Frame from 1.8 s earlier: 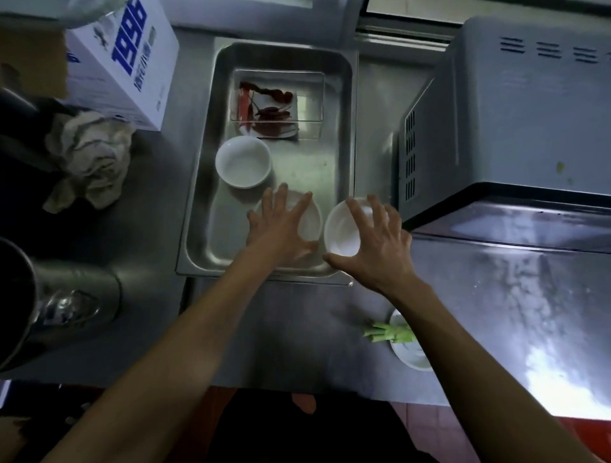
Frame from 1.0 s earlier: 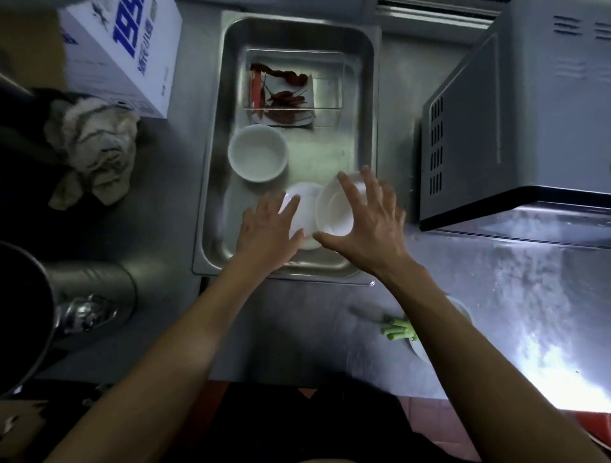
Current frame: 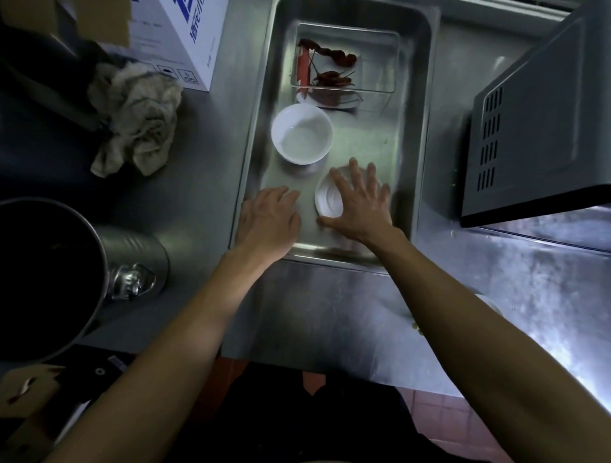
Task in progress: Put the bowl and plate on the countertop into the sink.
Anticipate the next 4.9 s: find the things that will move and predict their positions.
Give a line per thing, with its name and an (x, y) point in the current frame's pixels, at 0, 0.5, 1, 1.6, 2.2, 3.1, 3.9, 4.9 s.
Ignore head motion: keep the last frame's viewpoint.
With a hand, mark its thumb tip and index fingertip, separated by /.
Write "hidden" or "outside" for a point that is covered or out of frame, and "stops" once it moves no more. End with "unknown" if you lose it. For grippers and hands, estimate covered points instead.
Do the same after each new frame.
left hand: (293, 210)/(294, 187) (313, 213)/(315, 189) (436, 262)/(442, 233) outside outside outside outside outside
right hand: (318, 221)/(335, 168) (357, 206)/(377, 172) (481, 293)/(493, 263) outside outside outside outside outside

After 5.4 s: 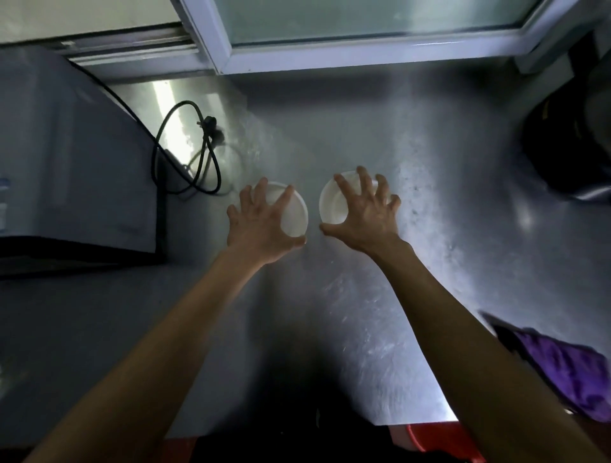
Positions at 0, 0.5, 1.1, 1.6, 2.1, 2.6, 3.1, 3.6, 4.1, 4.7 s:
small white plate: (278, 212) (203, 278) outside outside outside outside outside outside outside outside
small white plate: (352, 203) (280, 265) (93, 412) outside outside outside outside outside outside outside
left hand: (306, 239)/(289, 184) (236, 304)/(207, 248) outside outside outside outside outside outside outside outside
right hand: (320, 228)/(340, 175) (251, 298)/(260, 237) (68, 459)/(51, 388) outside outside outside outside outside outside outside

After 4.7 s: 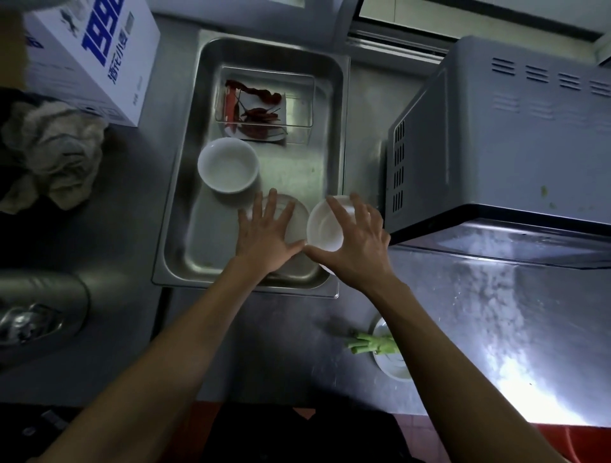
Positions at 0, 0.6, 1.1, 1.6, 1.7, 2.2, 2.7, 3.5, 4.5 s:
small white plate: (281, 223) (267, 224) hidden hidden hidden hidden hidden hidden hidden
small white plate: (342, 232) (282, 219) (277, 223) (281, 227) stops
green celery stalk: (384, 346) (384, 346) (384, 346) (384, 346) (384, 346) (384, 346) (384, 335) (459, 348) (446, 328)
left hand: (306, 242)/(292, 198) (229, 239)/(221, 213) (223, 242)/(217, 216) (244, 251)/(239, 227) (262, 256)/(256, 232) (378, 327)/(372, 297) (395, 374)/(384, 341) (431, 386)/(435, 330) (431, 396)/(436, 331)
right hand: (304, 248)/(333, 196) (253, 246)/(267, 193) (249, 246)/(264, 197) (283, 247)/(289, 211) (299, 258)/(302, 225) (411, 337)/(413, 306) (412, 370)/(401, 346) (483, 385)/(484, 365) (476, 366)/(477, 346)

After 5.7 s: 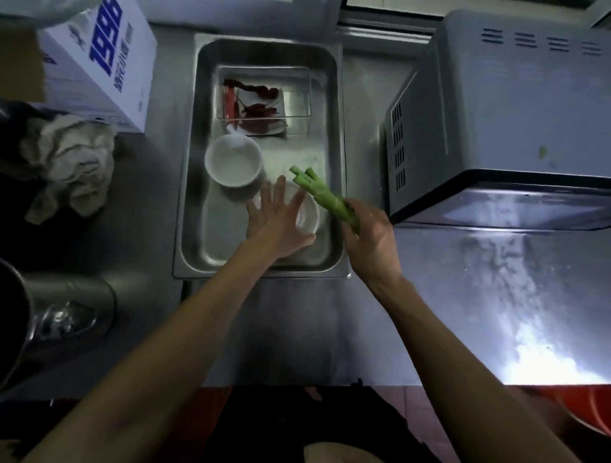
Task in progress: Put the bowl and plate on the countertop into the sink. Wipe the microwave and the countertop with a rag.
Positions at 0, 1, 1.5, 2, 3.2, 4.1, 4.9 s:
green celery stalk: (328, 200) (304, 183) (286, 192) (285, 195) (304, 213) stops
left hand: (315, 238)/(303, 184) (287, 227)/(276, 192) (270, 232)/(263, 204) (275, 235)/(268, 207) (519, 379)/(529, 334) outside outside
right hand: (349, 219)/(345, 205) (322, 209)/(313, 188) (302, 214)/(298, 200) (300, 221)/(299, 212) (565, 393)/(565, 361) outside outside

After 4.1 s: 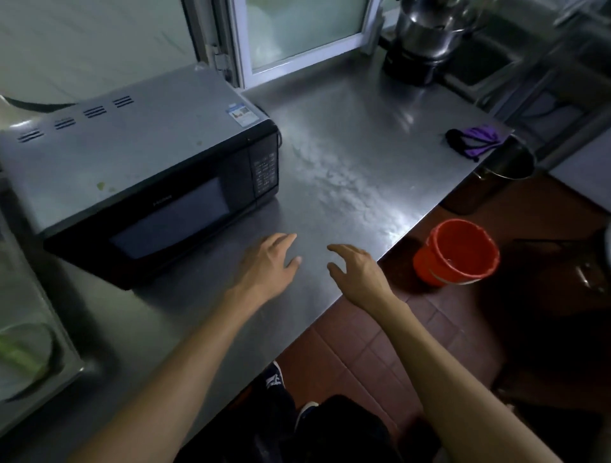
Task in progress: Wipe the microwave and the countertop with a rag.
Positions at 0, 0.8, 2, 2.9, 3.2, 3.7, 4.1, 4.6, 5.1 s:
purple and black rag: (474, 141) (474, 141) (474, 141) (473, 135) (473, 139) (451, 146) (415, 156) (373, 186) (304, 151)
left hand: (297, 256)/(291, 231) (468, 216)/(464, 195) (470, 147)/(466, 136) (474, 149)/(467, 131) (471, 149)/(466, 137) (451, 156)/(446, 144) (417, 172)/(409, 155) (380, 207)/(362, 188) (312, 177)/(291, 157)
right hand: (330, 264)/(329, 246) (499, 230)/(497, 216) (499, 159)/(498, 144) (480, 146)/(475, 128) (484, 147)/(476, 134) (468, 150)/(456, 139) (433, 157)/(419, 145) (390, 186)/(373, 172) (326, 151)/(306, 135)

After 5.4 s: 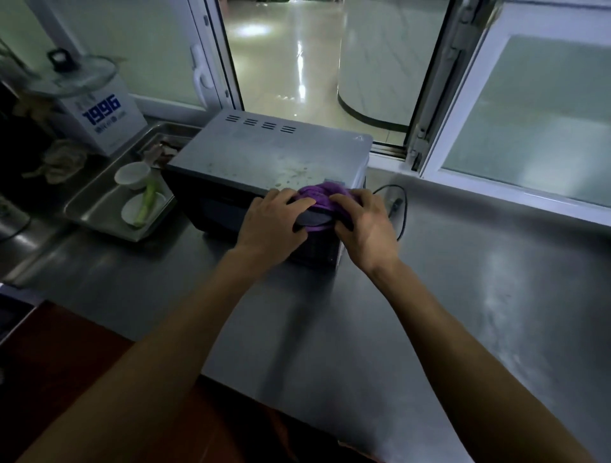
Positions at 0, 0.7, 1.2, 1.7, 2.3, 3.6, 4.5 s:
purple and black rag: (320, 206) (314, 181) (302, 182) (303, 181) (264, 164) (248, 164) (317, 160)
left hand: (301, 229)/(305, 200) (292, 199)/(299, 173) (258, 178)/(269, 165) (252, 182)/(259, 166) (203, 170)/(209, 155) (208, 170)/(217, 160) (253, 182)/(261, 176)
right hand: (339, 224)/(336, 197) (311, 197)/(327, 180) (282, 185)/(316, 174) (280, 187)/(308, 173) (246, 174)/(267, 157) (235, 178)/(261, 163) (302, 170)/(321, 152)

